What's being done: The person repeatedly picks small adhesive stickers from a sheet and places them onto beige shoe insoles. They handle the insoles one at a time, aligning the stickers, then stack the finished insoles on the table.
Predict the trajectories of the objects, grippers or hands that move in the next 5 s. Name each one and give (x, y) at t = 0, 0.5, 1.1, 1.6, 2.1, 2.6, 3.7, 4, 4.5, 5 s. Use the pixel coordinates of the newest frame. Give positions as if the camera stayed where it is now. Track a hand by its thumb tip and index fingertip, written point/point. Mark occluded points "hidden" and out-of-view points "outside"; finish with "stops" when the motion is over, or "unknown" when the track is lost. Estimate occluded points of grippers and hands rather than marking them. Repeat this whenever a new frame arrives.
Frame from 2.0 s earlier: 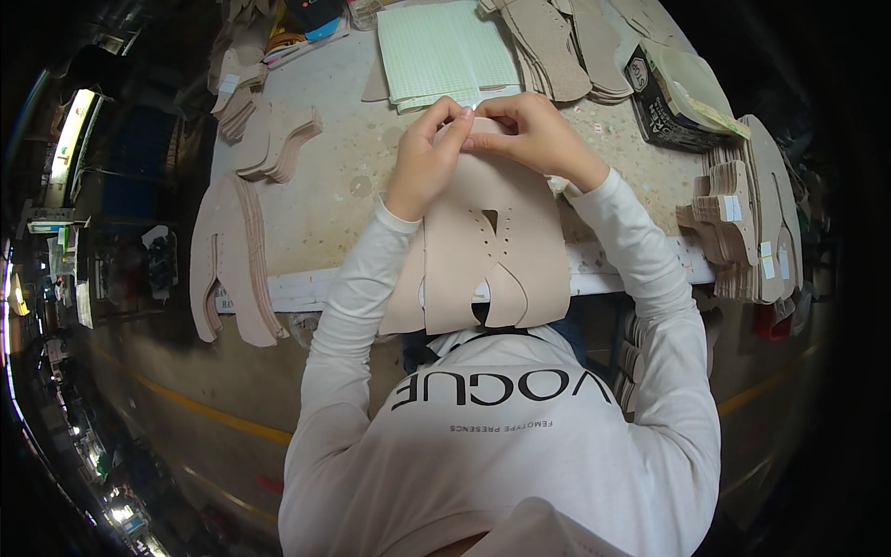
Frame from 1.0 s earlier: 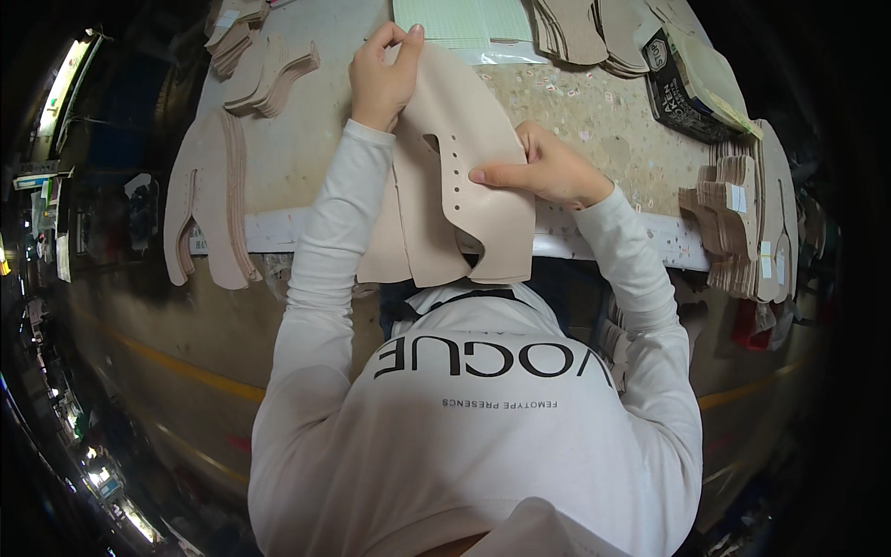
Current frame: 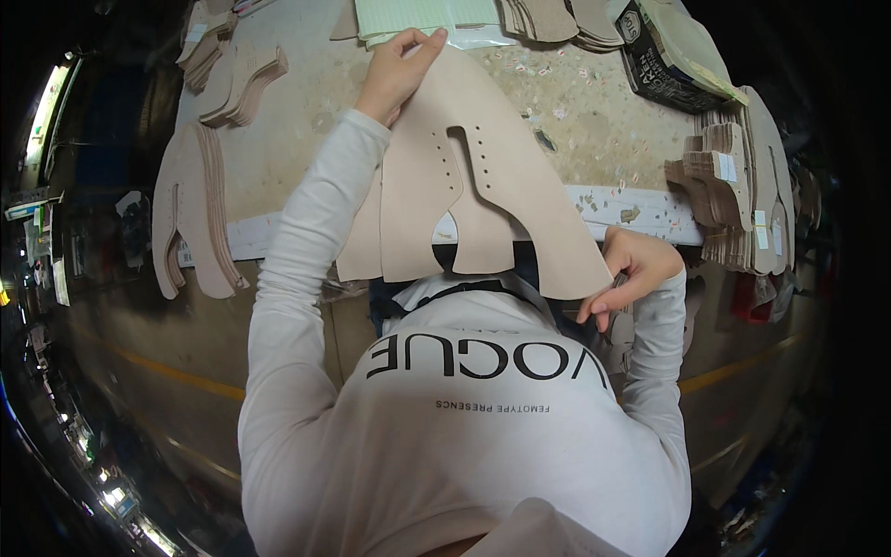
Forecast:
beige leather shoe piece with slot and eyelets: (462, 150) (472, 145) (475, 144) (476, 141) (470, 151) (473, 149) (489, 94) (485, 97) (467, 134) (448, 143)
beige leather shoe piece with slot and eyelets: (363, 227) (363, 227) (363, 227) (363, 227) (363, 227) (363, 227) (363, 227) (363, 227) (363, 227) (385, 132)
left hand: (443, 33)/(439, 53) (455, 64)/(470, 55) (463, 97)/(460, 90) (445, 191)/(445, 180) (435, 263)/(446, 256) (394, 324)/(387, 326) (406, 40)/(442, 67) (407, 42)/(437, 73) (335, 71)/(321, 89) (399, 198)/(379, 189)
right hand: (593, 313)/(583, 318) (454, 24)/(448, 21) (446, 46)/(451, 61) (450, 39)/(458, 63) (460, 38)/(471, 62) (453, 39)/(457, 60) (503, 47)/(473, 79) (501, 47)/(470, 86) (505, 80)/(520, 77) (483, 105)/(469, 89)

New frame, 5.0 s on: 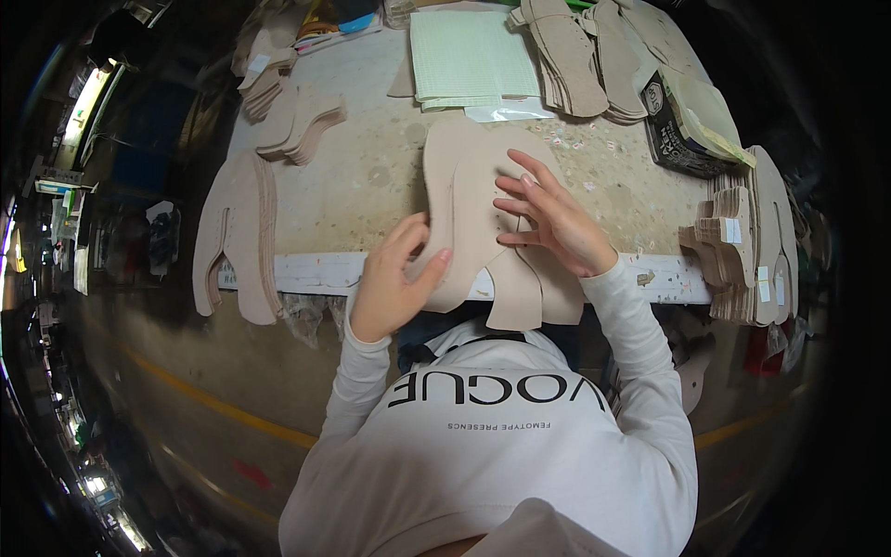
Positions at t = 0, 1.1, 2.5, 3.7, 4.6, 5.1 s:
beige leather shoe piece with slot and eyelets: (501, 216) (493, 191) (417, 214) stops
beige leather shoe piece with slot and eyelets: (440, 195) (396, 197) hidden hidden hidden hidden
pale green sticker sheet: (471, 56) (471, 56) (471, 56) (508, 172) (502, 175) (496, 166)
left hand: (446, 255)/(427, 245) (365, 227)/(358, 214) (412, 75)/(393, 83) (460, 136)/(459, 134) (474, 133)/(472, 136) (433, 85)/(408, 84)
right hand: (524, 177)/(511, 158) (537, 164)/(542, 135) (510, 181)/(502, 152) (504, 129)/(500, 119) (494, 126)/(496, 118) (519, 105)/(510, 85)

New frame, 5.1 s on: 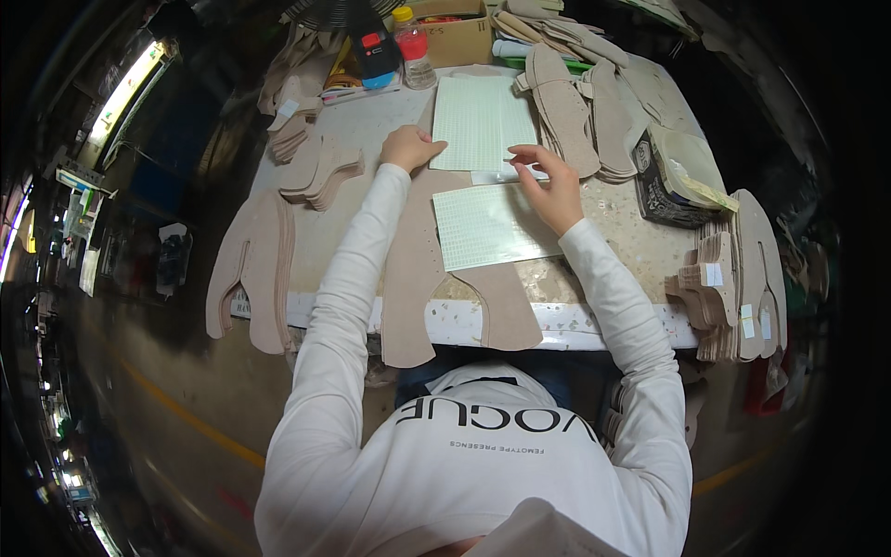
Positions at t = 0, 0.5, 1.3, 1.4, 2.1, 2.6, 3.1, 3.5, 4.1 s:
pale green sticker sheet: (482, 123) (497, 178) (499, 230) (504, 224) (504, 224) (504, 224) hidden hidden hidden
pale green sticker sheet: hidden (493, 113) (493, 113) (493, 113) (499, 118) (465, 96) (519, 228) (520, 223) (507, 224)
left hand: (444, 145)/(421, 142) (454, 157)/(452, 155) (473, 195)/(472, 189) (465, 167)/(460, 162) (476, 126)/(442, 121) (429, 89)/(428, 82) (480, 208)/(489, 187) (479, 203)/(479, 197) (480, 201)/(482, 202)
right hand: (519, 168)/(511, 149) (540, 160)/(530, 136) (515, 176)/(517, 142) (524, 165)/(530, 133) (545, 152)/(551, 122) (575, 135)/(585, 110) (515, 200)/(493, 152) (525, 197)/(511, 142) (511, 198)/(492, 167)

